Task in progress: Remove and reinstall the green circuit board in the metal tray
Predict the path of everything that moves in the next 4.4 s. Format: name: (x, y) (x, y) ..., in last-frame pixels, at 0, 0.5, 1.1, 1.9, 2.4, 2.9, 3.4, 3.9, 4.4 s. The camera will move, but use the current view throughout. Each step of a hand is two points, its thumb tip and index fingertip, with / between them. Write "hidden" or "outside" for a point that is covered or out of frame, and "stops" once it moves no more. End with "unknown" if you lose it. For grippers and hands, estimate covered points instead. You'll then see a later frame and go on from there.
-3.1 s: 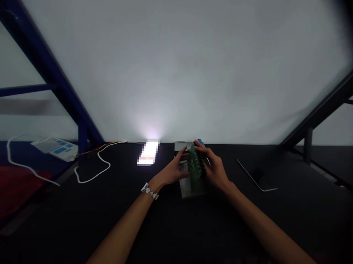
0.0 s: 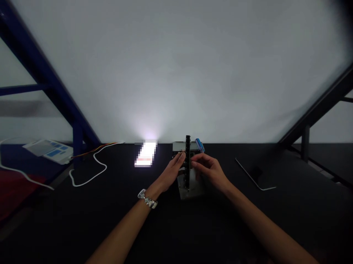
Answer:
green circuit board: (188, 161) (188, 159) (199, 170) (187, 162) (192, 164) (186, 161) (193, 168) (190, 163) (186, 155)
left hand: (184, 154)/(191, 153) (182, 150)/(182, 145) (179, 150)/(186, 151) (181, 152)/(192, 156) (190, 159)/(191, 155) (183, 155)/(186, 146) (187, 179)/(187, 151) (187, 167)/(176, 137) (179, 159)/(162, 131)
right hand: (193, 164)/(192, 161) (195, 160)/(196, 154) (193, 169)/(189, 167) (191, 168)/(190, 156) (195, 160)/(199, 161) (195, 162)/(196, 161) (191, 163)/(190, 153) (195, 158)/(192, 161) (199, 161)/(198, 159)

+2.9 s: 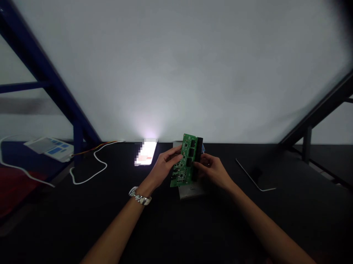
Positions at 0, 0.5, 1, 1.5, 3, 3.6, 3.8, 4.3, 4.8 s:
green circuit board: (186, 161) (193, 168) (190, 163) (187, 155) (188, 170) (187, 174) (187, 175) (186, 176) (189, 175)
gray metal tray: (191, 185) (191, 185) (191, 185) (191, 185) (191, 185) (191, 185) (191, 185) (191, 185) (191, 176)
left hand: (183, 155)/(186, 146) (187, 179)/(188, 151) (187, 166)/(176, 137) (179, 158)/(162, 130) (181, 159)/(178, 159) (181, 162)/(179, 165) (181, 164)/(179, 168) (181, 166)/(178, 170) (179, 154)/(184, 156)
right hand: (195, 162)/(196, 161) (191, 163)/(191, 153) (195, 159)/(192, 161) (199, 161)/(199, 159) (195, 162)/(198, 156) (195, 167)/(192, 159) (194, 168)/(192, 162) (187, 172)/(192, 174) (191, 171)/(194, 173)

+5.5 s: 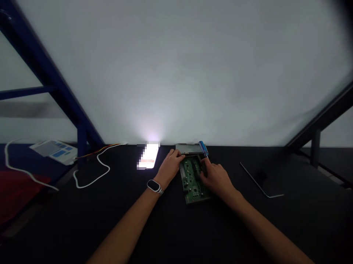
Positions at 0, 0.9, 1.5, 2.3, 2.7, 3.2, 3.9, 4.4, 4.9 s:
blue-handled screwdriver: (208, 158) (211, 157) (204, 134) (200, 148) (204, 149) (208, 149) (207, 150) (209, 143) (200, 132)
left hand: (180, 160)/(188, 157) (207, 183)/(208, 171) (210, 185)/(207, 173) (211, 185)/(208, 187) (202, 173)/(203, 174) (180, 162)/(180, 159) (178, 161)/(179, 160) (181, 161)/(184, 161) (186, 157)/(187, 157)
right hand: (203, 171)/(202, 164) (211, 159)/(212, 161) (197, 137)/(197, 140) (195, 148)/(192, 152) (197, 149)/(195, 153) (202, 149)/(198, 154) (201, 150)/(197, 157) (200, 146)/(196, 151) (193, 135)/(192, 142)

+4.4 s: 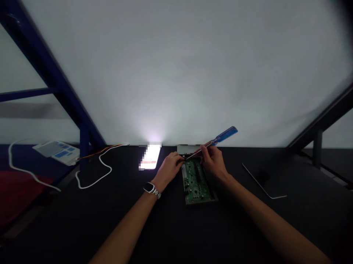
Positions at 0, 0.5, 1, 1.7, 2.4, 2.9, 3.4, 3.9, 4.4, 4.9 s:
blue-handled screwdriver: (211, 144) (201, 133) (190, 135) stops
left hand: (183, 162)/(186, 162) (188, 158)/(188, 158) (189, 155)/(187, 156) (188, 155)/(187, 157) (188, 156)/(188, 157) (187, 156)/(189, 156) (189, 153)/(186, 153) (189, 153)/(188, 154) (188, 154)/(190, 153) (191, 153)/(189, 153)
right hand: (201, 147)/(198, 152) (194, 135)/(194, 143) (184, 138)/(187, 145) (184, 139)/(186, 146) (188, 143)/(185, 143) (188, 143)/(186, 145) (185, 142)/(193, 146) (185, 144)/(185, 143) (187, 143)/(183, 141) (186, 143)/(191, 145)

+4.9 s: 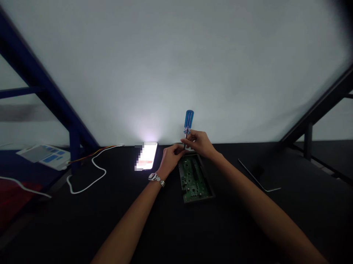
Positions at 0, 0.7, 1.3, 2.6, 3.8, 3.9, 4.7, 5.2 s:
left hand: (188, 150)/(186, 151) (186, 151)/(188, 150) (188, 150)/(186, 152) (188, 152)/(186, 148) (188, 151)/(185, 151) (188, 150)/(186, 151) (186, 151)/(187, 150) (180, 155)/(182, 156)
right hand: (182, 140)/(187, 142) (184, 142)/(179, 140) (182, 140)/(190, 144) (183, 141)/(184, 142) (181, 141)/(186, 143) (181, 140)/(187, 143) (184, 137)/(185, 136) (184, 134)/(188, 134)

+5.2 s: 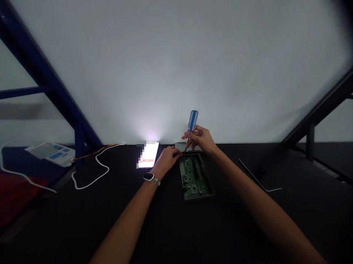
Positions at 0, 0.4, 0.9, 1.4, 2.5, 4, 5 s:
green circuit board: (195, 177) (195, 177) (194, 174) (194, 174) (191, 184) stops
blue-handled screwdriver: (190, 132) (189, 132) (189, 134) (188, 135) (209, 146) (207, 143) (210, 133)
gray metal tray: (197, 177) (197, 177) (197, 176) (196, 176) (193, 184) stops
left hand: (182, 154)/(183, 155) (181, 154)/(183, 155) (215, 184)/(216, 174) (216, 188)/(217, 180) (189, 165)/(184, 163) (183, 165)/(185, 167) (185, 158)/(187, 161)
right hand: (185, 133)/(189, 133) (184, 131)/(190, 133) (185, 138)/(185, 145) (183, 139)/(181, 147) (211, 141)/(205, 148) (202, 143)/(197, 151) (205, 135)/(202, 143)

